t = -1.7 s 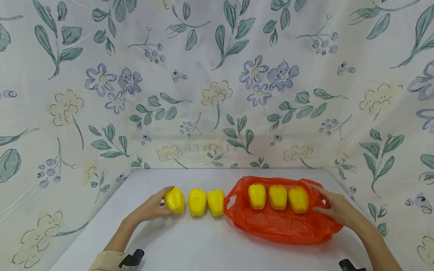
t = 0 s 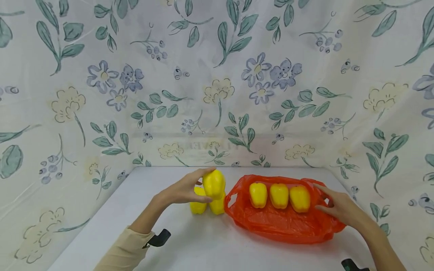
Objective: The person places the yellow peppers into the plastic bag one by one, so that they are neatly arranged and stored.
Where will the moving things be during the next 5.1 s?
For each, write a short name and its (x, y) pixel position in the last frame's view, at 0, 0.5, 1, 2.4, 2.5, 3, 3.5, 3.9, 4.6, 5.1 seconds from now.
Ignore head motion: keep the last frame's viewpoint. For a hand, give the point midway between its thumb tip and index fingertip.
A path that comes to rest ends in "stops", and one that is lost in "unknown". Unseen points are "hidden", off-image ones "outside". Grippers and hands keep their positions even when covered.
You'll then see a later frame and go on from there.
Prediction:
yellow bell pepper: (214, 184) (240, 186) (254, 189) (284, 203) (286, 205) (293, 209) (300, 214) (303, 216) stops
left hand: (210, 184) (237, 186) (250, 188) (281, 203) (283, 203) unknown

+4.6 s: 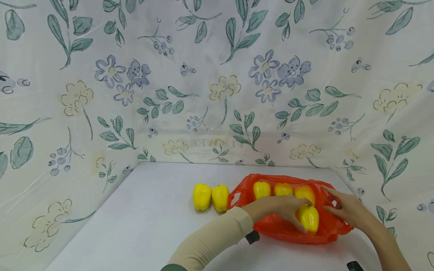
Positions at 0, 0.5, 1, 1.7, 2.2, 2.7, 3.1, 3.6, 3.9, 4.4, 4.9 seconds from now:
yellow bell pepper: (202, 196) (202, 196) (202, 196) (202, 196) (202, 196) (202, 198) (202, 197) (202, 197) (202, 197) (201, 187) (217, 181)
left hand: (305, 219) (305, 218) (293, 212) (217, 192) (202, 192) (199, 194) (198, 196) (198, 196) (197, 196) (198, 186) (213, 181)

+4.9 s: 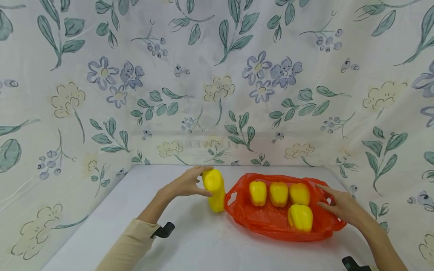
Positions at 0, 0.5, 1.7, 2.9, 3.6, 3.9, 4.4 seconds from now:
yellow bell pepper: (213, 181) (231, 187) (272, 197) (281, 212) stops
left hand: (209, 182) (227, 187) (267, 197) (278, 211) stops

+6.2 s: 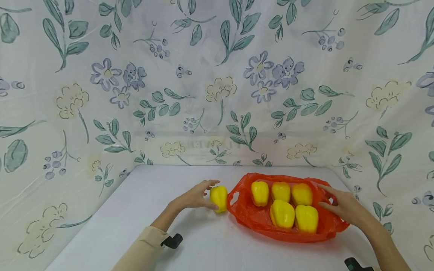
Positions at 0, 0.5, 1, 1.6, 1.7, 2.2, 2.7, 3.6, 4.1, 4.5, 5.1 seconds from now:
yellow bell pepper: (219, 199) (219, 197) (219, 198) (219, 199) (219, 198) (216, 189) (223, 180) (257, 196) (262, 207) stops
left hand: (216, 195) (216, 196) (216, 198) (217, 198) (216, 198) (213, 189) (220, 180) (252, 196) (258, 206) stops

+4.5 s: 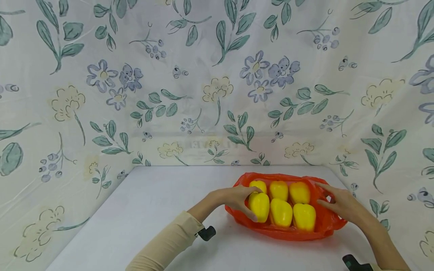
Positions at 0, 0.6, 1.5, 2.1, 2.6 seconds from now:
left hand: (255, 206) (256, 206) (254, 208) (251, 206) (235, 193)

